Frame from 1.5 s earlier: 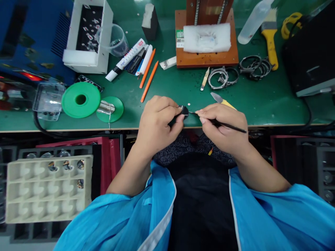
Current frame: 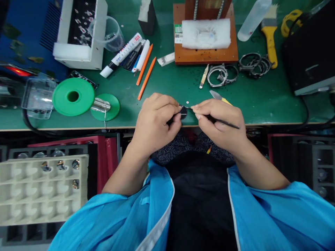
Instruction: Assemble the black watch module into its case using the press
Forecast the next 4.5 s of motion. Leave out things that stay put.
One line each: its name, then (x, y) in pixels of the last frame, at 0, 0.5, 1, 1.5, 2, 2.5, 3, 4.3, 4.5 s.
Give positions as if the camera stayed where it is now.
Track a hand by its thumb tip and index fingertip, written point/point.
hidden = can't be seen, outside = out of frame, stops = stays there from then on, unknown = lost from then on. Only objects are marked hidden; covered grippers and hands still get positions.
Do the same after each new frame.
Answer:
round black watch module: (182, 112) (182, 113) (182, 112) (171, 107) (176, 107) (176, 107) (176, 108) (201, 65) (207, 35)
black tweezers: (214, 119) (215, 118) (223, 110) (228, 109) (214, 117) (213, 120) (214, 117) (247, 75) (243, 43)
left hand: (179, 114)/(183, 115) (179, 114)/(183, 116) (188, 120)/(183, 114) (170, 108)/(174, 108) (171, 108)/(176, 109) (172, 109)/(175, 112) (171, 109)/(175, 112) (205, 38)/(193, 57) outside/(204, 20)
right hand: (200, 115)/(194, 120) (199, 115)/(193, 120) (205, 109)/(202, 105) (207, 108)/(204, 100) (198, 114)/(191, 109) (197, 115)/(189, 114) (198, 114)/(190, 111) (215, 67)/(208, 70) (212, 26)/(207, 54)

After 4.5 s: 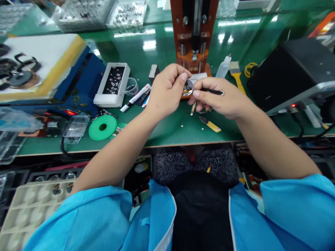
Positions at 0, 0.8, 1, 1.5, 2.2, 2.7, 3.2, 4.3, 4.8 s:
round black watch module: (188, 88) (183, 84) (182, 84) (184, 85) (188, 83) (188, 85) (187, 84) (188, 85) (189, 88)
black tweezers: (209, 91) (201, 95) (201, 93) (206, 91) (209, 87) stops
left hand: (190, 71)/(186, 80) (180, 71)/(180, 76) (180, 71)/(180, 76) (182, 75)/(182, 78) (191, 82)/(186, 76) (191, 81)/(187, 76) (191, 78)/(185, 76) (192, 81)/(187, 76) (192, 81)/(189, 83)
right hand: (187, 88)/(191, 96) (183, 82)/(193, 89) (182, 94)/(190, 93) (188, 92)/(191, 92) (188, 86)/(196, 90) (190, 91)/(196, 93) (186, 88)/(194, 90) (188, 90)/(197, 92) (189, 94)/(198, 94)

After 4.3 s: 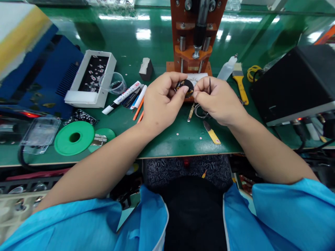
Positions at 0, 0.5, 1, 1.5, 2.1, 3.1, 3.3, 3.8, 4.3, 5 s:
round black watch module: (187, 88) (189, 92) (186, 90) (187, 89) (185, 88) (188, 96) (187, 94) (186, 92) (186, 90) (189, 94)
left hand: (192, 84)/(186, 78) (192, 85)/(189, 86) (189, 81)/(185, 80) (192, 82)/(185, 79) (187, 84)/(184, 81) (198, 90)/(190, 88) (192, 88)/(187, 88) (186, 84)/(184, 83) (185, 85)/(184, 82) (188, 89)/(188, 88)
right hand: (187, 94)/(197, 97) (188, 100)/(198, 100) (184, 98)/(193, 97) (186, 96)/(195, 96) (188, 96)/(194, 96) (191, 103)/(200, 101) (191, 104)/(197, 100) (189, 101)/(193, 98) (186, 100)/(193, 98) (191, 103)/(198, 101)

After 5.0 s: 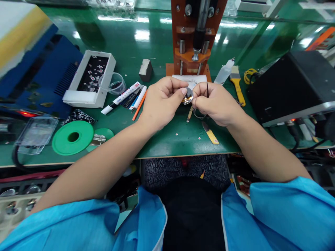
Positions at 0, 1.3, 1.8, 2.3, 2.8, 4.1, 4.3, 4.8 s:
round black watch module: (188, 96) (186, 91) (188, 97) (188, 100) (186, 101) (182, 97) (181, 96) (178, 94)
black tweezers: (207, 95) (208, 94) (207, 95) (208, 97) (208, 99) (221, 92) (224, 89) (230, 84)
left hand: (187, 90)/(188, 90) (188, 86)/(187, 86) (190, 90)/(189, 91) (195, 91)/(189, 94) (196, 95)/(189, 96) (193, 88)/(187, 95) (192, 84)/(186, 93) (190, 79)/(185, 90)
right hand: (190, 104)/(197, 102) (189, 101)/(193, 100) (188, 105)/(199, 102) (189, 108)/(200, 105) (189, 110)/(198, 109) (215, 97)/(214, 99) (214, 92)/(219, 94) (227, 80)/(232, 84)

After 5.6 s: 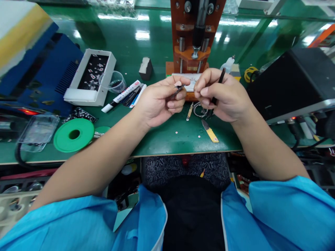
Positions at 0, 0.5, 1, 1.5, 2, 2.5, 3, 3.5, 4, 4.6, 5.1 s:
round black watch module: (178, 90) (185, 92) (186, 84) (187, 86) (187, 87) (191, 93) (189, 97) (170, 140) stops
black tweezers: (218, 87) (215, 89) (216, 87) (217, 86) (218, 85) (218, 85) (220, 90) (243, 129) (212, 145) (195, 130) (198, 124)
left hand: (186, 85)/(185, 83) (193, 79)/(188, 90) (191, 77)/(178, 87) (192, 78)/(178, 87) (193, 80)/(177, 88) (197, 89)/(183, 95) (196, 100)/(193, 93) (170, 140)/(172, 129) (173, 142)/(174, 143) stops
right hand: (195, 94)/(204, 88) (183, 90)/(199, 87) (186, 86)/(201, 82) (190, 86)/(192, 79) (188, 90)/(196, 81) (191, 86)/(195, 85) (232, 33)/(202, 76) (267, 120)/(240, 124) (214, 149)/(209, 144) (207, 139)/(198, 136) (202, 137)/(194, 124)

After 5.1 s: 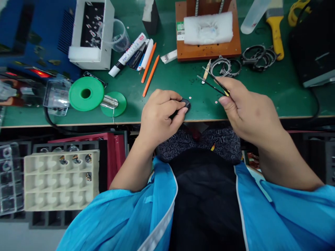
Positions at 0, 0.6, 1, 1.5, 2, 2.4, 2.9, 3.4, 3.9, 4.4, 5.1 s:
black tweezers: (216, 84) (208, 100) (201, 104) stops
right hand: (220, 100)/(211, 86) (219, 101)/(206, 102) (212, 101)/(202, 106) (212, 101)/(203, 107) (211, 101)/(203, 107) (212, 101)/(202, 106) (211, 102)/(202, 107) (211, 102)/(202, 107) stops

